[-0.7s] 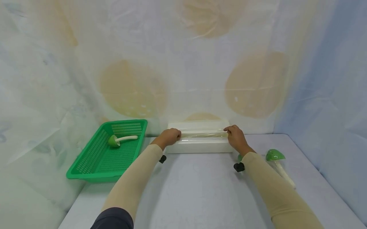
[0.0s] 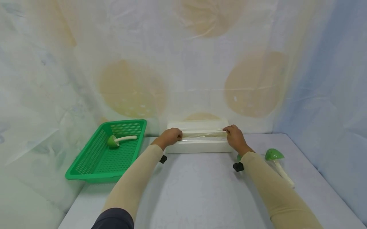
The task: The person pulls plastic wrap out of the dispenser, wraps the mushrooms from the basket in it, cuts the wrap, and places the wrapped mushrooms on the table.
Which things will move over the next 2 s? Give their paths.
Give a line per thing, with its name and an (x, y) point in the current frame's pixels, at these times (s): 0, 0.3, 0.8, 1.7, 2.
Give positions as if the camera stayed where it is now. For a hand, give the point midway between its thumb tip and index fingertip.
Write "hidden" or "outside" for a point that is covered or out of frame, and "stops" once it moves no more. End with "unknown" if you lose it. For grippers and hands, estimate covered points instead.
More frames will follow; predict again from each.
left hand: (182, 139) (184, 138) (186, 138) (183, 129) unknown
right hand: (228, 131) (228, 131) (228, 130) (228, 121) unknown

